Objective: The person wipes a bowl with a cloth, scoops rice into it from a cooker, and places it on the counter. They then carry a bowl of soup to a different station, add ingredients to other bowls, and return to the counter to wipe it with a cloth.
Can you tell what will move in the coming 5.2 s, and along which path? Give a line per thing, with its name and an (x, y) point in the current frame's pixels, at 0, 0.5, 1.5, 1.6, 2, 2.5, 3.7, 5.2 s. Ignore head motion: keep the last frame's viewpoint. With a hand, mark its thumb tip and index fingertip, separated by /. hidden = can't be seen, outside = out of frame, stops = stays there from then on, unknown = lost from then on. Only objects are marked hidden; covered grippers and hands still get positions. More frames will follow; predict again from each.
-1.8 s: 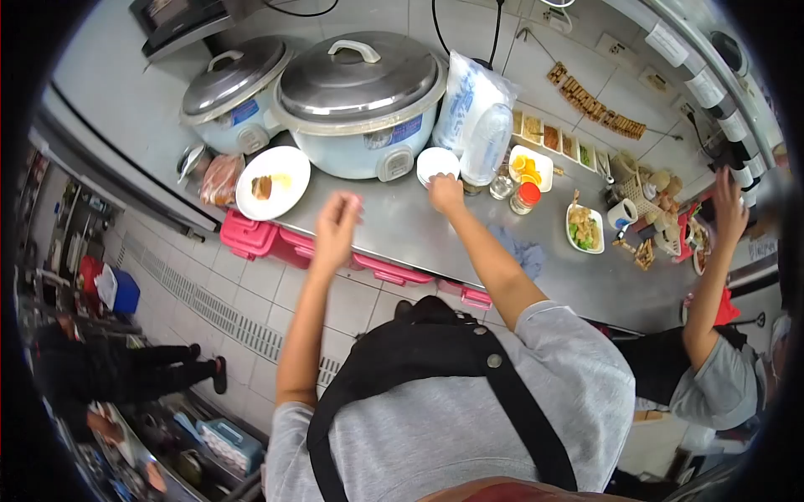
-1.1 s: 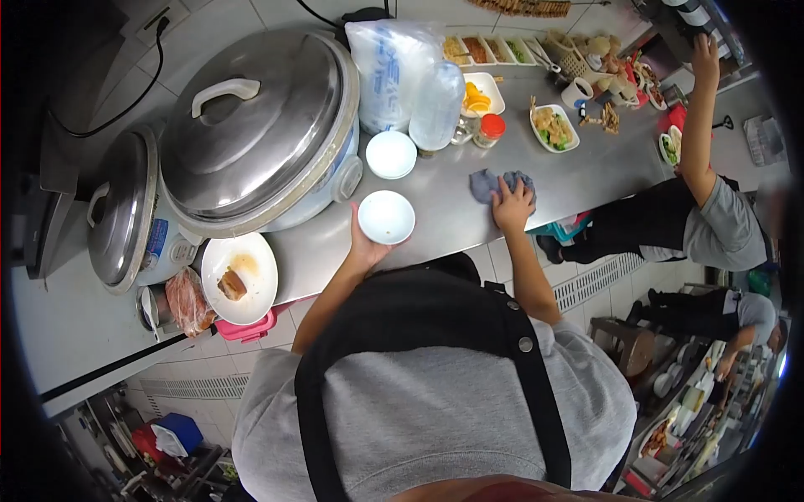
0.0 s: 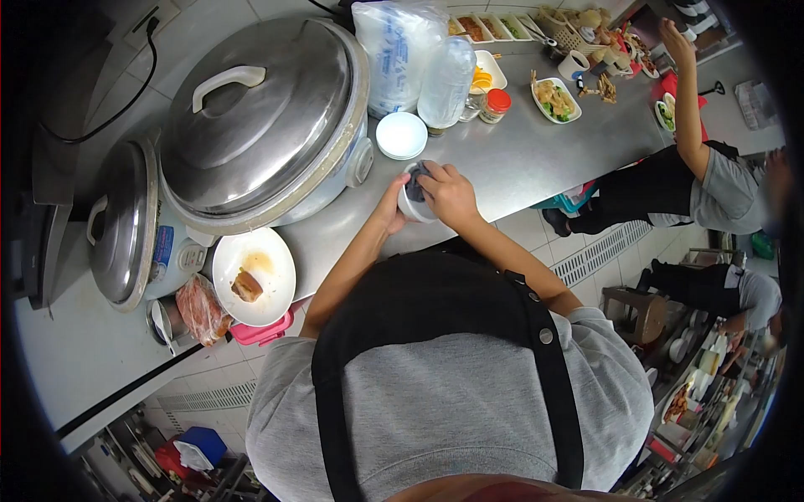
small white bowl: (416, 201) (424, 210) (417, 205) (408, 205) (412, 235) (386, 262) hidden (367, 293)
blue-gray cloth: (418, 183) (421, 182) (444, 180) (466, 168) (486, 150) stops
left hand: (408, 175)/(419, 174) (401, 179)/(425, 178) (390, 183)/(421, 187) (376, 183)/(411, 183) (387, 206)/(411, 212) (350, 245)/(380, 241) unknown
right hand: (427, 190)/(423, 181) (433, 180)/(427, 172) (438, 175)/(438, 160) (462, 158)/(468, 144) (402, 219)/(403, 204) (443, 106)/(435, 108) unknown

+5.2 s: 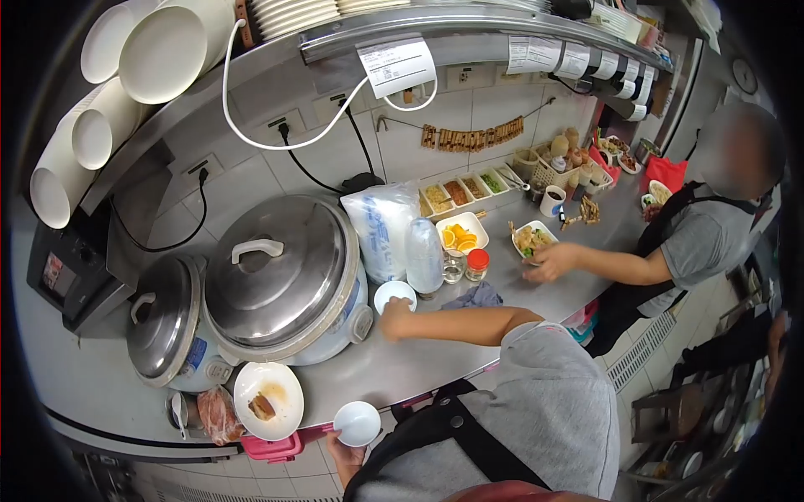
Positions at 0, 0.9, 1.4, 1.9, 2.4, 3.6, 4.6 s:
small white bowl: (357, 424) (328, 379) stops
small white bowl: (394, 297) (391, 361) (418, 347) (384, 390) (254, 441) (213, 496) (227, 443)
blue-gray cloth: (475, 297) (475, 297) (422, 338) (442, 316) stops
large steel rice cooker lid: (276, 272) (276, 272) (276, 272) (276, 272) (265, 270) (172, 304) (172, 304)
white rice paddle: (180, 412) (180, 412) (180, 412) (180, 412) (180, 412) (176, 406) (257, 242)
left hand: (335, 429)/(348, 412) (356, 363)/(387, 353) (399, 331)/(416, 332) (358, 380)/(374, 379) (218, 448)/(231, 430) outside/(199, 492) (206, 456)/(214, 434)
right hand: (384, 335)/(389, 324) (405, 381)/(396, 372) (428, 344)/(420, 336) (390, 312)/(382, 304) (236, 245)/(247, 231) (181, 422)/(181, 408) (279, 246)/(276, 239)

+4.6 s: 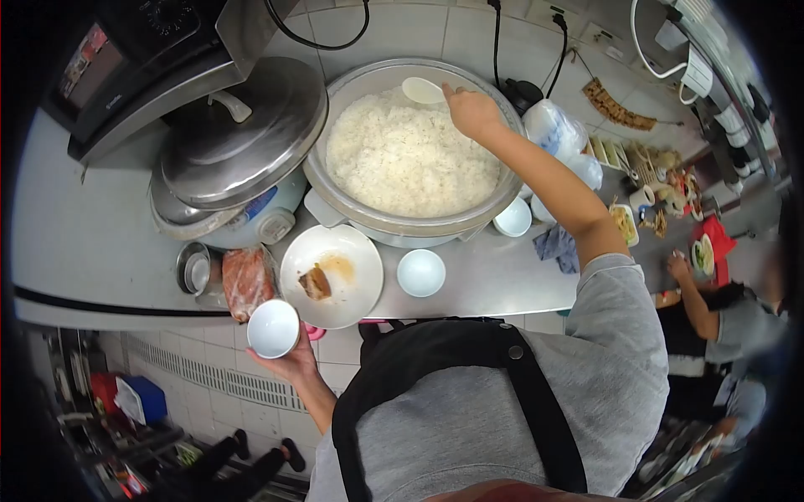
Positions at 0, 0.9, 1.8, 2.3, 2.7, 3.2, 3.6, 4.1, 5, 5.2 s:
small white bowl: (273, 329) (387, 132) (352, 121) (415, 115) (409, 104) (387, 104) (356, 108) (379, 119) (437, 97) (422, 101)
white rice paddle: (426, 92) (410, 94) (444, 186) (439, 83) (435, 87) (444, 99) (439, 186) (448, 101) (457, 65) (437, 83)
left hand: (247, 350)/(260, 316) (357, 104)/(364, 111) (311, 108)/(344, 106) (384, 91)/(405, 97) (371, 88)/(402, 90) (344, 98)/(381, 88) (327, 108)/(343, 87) (385, 131)/(352, 101) (414, 95)/(426, 90) (399, 97)/(415, 92)
right hand: (456, 108)/(448, 99) (454, 108)/(448, 104) (471, 175)/(464, 172) (478, 101)/(475, 91) (493, 125)/(475, 95) (475, 117)/(472, 115) (473, 179)/(470, 175) (487, 106)/(483, 106) (497, 109)/(492, 97) (486, 118)/(480, 98)

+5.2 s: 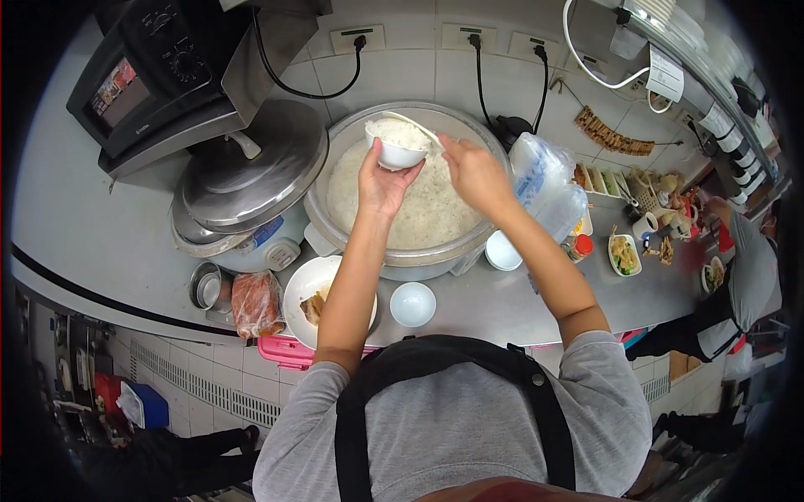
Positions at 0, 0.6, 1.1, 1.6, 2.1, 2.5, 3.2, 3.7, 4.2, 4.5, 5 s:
small white bowl: (398, 143) (379, 154) (383, 170) (379, 169) (382, 166) (394, 174) (376, 179) (385, 176) (404, 186) (414, 184) (494, 213)
white rice paddle: (413, 125) (401, 132) (394, 142) (400, 129) (397, 148) (409, 154) (412, 143) (451, 139) (685, 187) (737, 161) (587, 228)
left hand: (374, 140)/(395, 135) (343, 154)/(378, 139) (346, 159)/(384, 151) (343, 164)/(386, 156) (347, 165)/(380, 149) (352, 161)/(398, 156) (333, 173)/(377, 161) (341, 186)/(369, 161) (358, 201)/(375, 169) (363, 199)/(385, 167) (441, 238)/(459, 199)
right hand: (453, 154)/(448, 137) (443, 155)/(433, 137) (450, 154)/(422, 138) (450, 161)/(433, 138) (429, 191)/(425, 163) (457, 184)/(442, 157) (456, 170)/(439, 145) (463, 187)/(462, 166) (647, 204)/(648, 194) (713, 171)/(712, 167) (570, 246)/(548, 234)

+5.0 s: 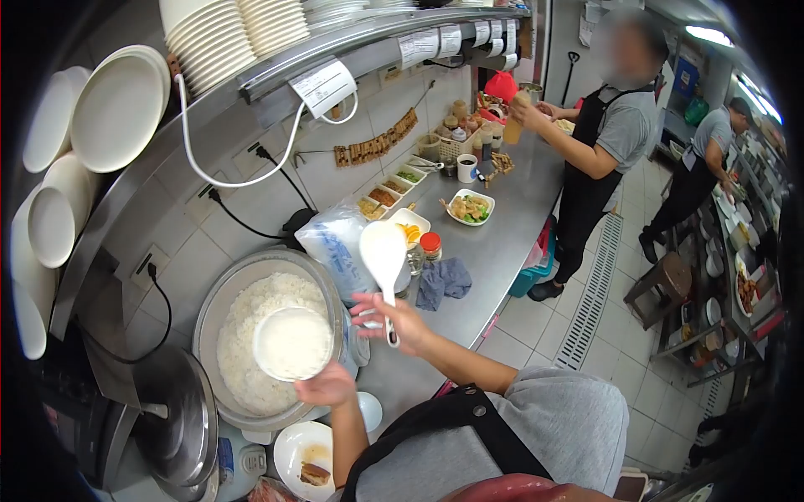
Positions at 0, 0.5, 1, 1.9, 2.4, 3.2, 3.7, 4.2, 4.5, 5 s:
small white bowl: (368, 410) (368, 410) (368, 410) (368, 410) (361, 411) (261, 465) (231, 366) (205, 390) (201, 404) (215, 389)
small white bowl: (293, 344) (435, 322) (428, 340) (412, 335) (407, 343) stops
white rice paddle: (384, 260) (478, 290) (445, 296) (433, 323) (243, 339) (297, 368) (215, 332) (244, 353) (270, 373) (274, 357)
left hand: (292, 383)/(281, 343) (433, 348)/(400, 323) (439, 359)/(411, 339) (433, 352)/(398, 335) (369, 425)/(366, 435) (247, 485)/(247, 450) (203, 382)/(218, 362) (180, 411)/(194, 383) (178, 425)/(191, 397) (192, 401)/(200, 386)
right hand: (383, 288)/(364, 296) (463, 310)/(448, 316) (441, 317)/(442, 333) (452, 335)/(461, 336) (272, 326)/(268, 319) (295, 363)/(311, 355) (239, 328)/(246, 322) (248, 340)/(258, 332) (276, 358)/(285, 346) (278, 339)/(299, 329)

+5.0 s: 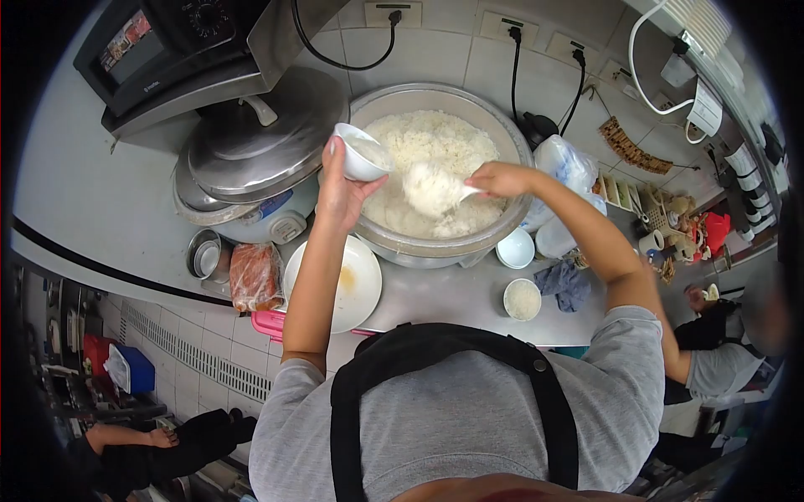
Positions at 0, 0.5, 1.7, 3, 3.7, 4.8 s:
small white bowl: (362, 153) (399, 137) (373, 148) (400, 153) (453, 174) (675, 326)
white rice paddle: (440, 190) (413, 127) (439, 124) (424, 120) (551, 143) (693, 337)
left hand: (334, 139)/(347, 136) (368, 119)/(387, 121) (340, 140)/(365, 131) (367, 140)/(401, 133) (413, 167)/(455, 156) (686, 313)/(689, 316)
right hand: (465, 184)/(484, 196) (457, 168)/(455, 148) (467, 133)/(477, 148) (461, 164)/(453, 136) (551, 202)/(543, 187) (681, 373)/(694, 360)

